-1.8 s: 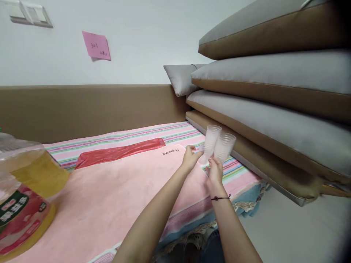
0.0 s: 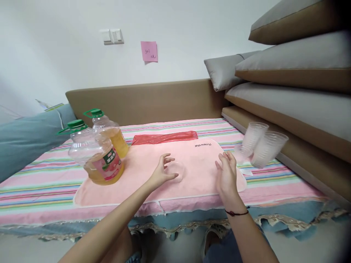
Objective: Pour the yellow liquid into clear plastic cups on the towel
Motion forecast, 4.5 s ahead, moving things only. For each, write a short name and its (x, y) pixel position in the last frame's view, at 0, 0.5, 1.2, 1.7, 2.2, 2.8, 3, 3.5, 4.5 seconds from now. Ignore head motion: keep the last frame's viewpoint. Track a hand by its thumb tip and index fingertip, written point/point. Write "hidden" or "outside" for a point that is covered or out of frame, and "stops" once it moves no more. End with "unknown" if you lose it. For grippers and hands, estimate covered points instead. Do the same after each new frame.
large clear bottle of yellow liquid with pink label: (98, 156) (98, 156) (98, 156) (98, 156) (98, 156) (98, 156) (98, 156) (98, 156) (102, 163)
green bottle cap: (76, 123) (76, 123) (76, 123) (76, 123) (76, 123) (76, 131) (75, 130) (99, 127) (114, 167)
left hand: (176, 174)/(170, 155) (171, 171)/(166, 154) (105, 160)/(64, 161) (107, 165)/(66, 163) (107, 163)/(68, 167) (106, 164)/(73, 166) (106, 164)/(73, 165) (108, 164)/(74, 165) (67, 166)/(84, 161)
right hand: (221, 154)/(226, 150) (219, 155)/(224, 151) (172, 181)/(176, 167) (172, 170)/(187, 150) (68, 131)/(79, 131) (66, 139)/(72, 134) (71, 138)/(63, 136) (90, 135)/(95, 125) (103, 160)/(113, 150)

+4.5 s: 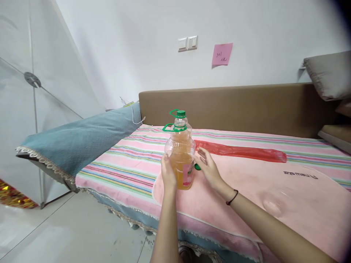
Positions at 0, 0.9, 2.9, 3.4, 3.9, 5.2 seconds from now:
large clear bottle of yellow liquid with pink label: (180, 158) (182, 161) (182, 160) (183, 161) (183, 161) outside
right hand: (193, 157)/(197, 148) (188, 173)/(188, 151) (173, 173)/(197, 160) (181, 173)/(192, 153) unknown

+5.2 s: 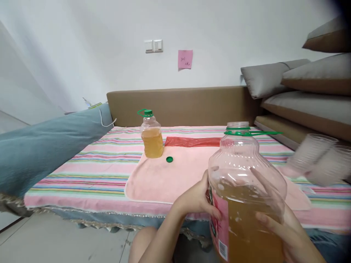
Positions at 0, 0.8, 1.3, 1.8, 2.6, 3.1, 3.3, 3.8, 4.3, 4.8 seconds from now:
large clear bottle of yellow liquid with pink label: (247, 199) (346, 242) (315, 221) (309, 227) (300, 222) (296, 219) (296, 219) (295, 220) (293, 218) (293, 218)
left hand: (227, 230)/(220, 165) outside/(307, 201) (300, 249)/(300, 201) (289, 244)/(287, 208) (278, 233)/(275, 202) (275, 228)/(276, 199) (274, 228)/(279, 201) (271, 226)/(277, 200) (270, 226)/(276, 202) (269, 225)/(272, 200)
right hand: (252, 204)/(255, 172) outside/(347, 210) unknown

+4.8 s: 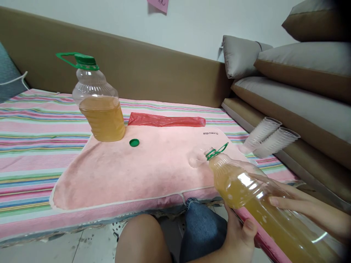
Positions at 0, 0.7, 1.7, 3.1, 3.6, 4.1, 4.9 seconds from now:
large clear bottle of yellow liquid with pink label: (264, 204) (263, 203) (262, 202) (267, 197) (266, 192) (164, 145) (82, 140)
left hand: (251, 223)/(244, 185) (250, 221)/(243, 185) (250, 221)/(244, 184) (255, 211)/(241, 174) (255, 239)/(222, 159) (110, 151)/(138, 140) outside/(19, 175)
right hand: (266, 197)/(246, 175) (265, 195)/(245, 176) (264, 194)/(247, 178) (272, 187)/(255, 164) (277, 203)/(263, 158) (164, 183)/(179, 123) (78, 156)/(103, 124)

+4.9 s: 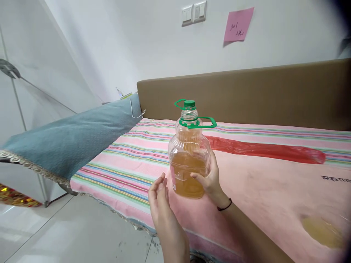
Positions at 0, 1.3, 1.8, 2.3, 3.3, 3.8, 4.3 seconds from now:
clear plastic cup: (325, 226) (325, 226) (325, 226) (325, 226) (348, 196) outside outside
right hand: (190, 174)/(201, 147) outside unknown

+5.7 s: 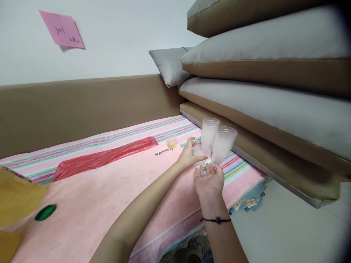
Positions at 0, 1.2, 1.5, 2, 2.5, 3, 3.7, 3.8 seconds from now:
clear plastic cup: (200, 153) (169, 149) (133, 191) (109, 230) (119, 226) (120, 230) hidden hidden
left hand: (207, 158)/(196, 139) (170, 158)/(154, 132) (127, 202)/(113, 172) (99, 256)/(87, 216) (105, 258)/(91, 213) outside outside outside
right hand: (215, 163)/(208, 157) (214, 164)/(209, 162) (201, 169)/(196, 164) (145, 233)/(142, 219) (156, 232)/(148, 223) (153, 224)/(147, 217) outside outside

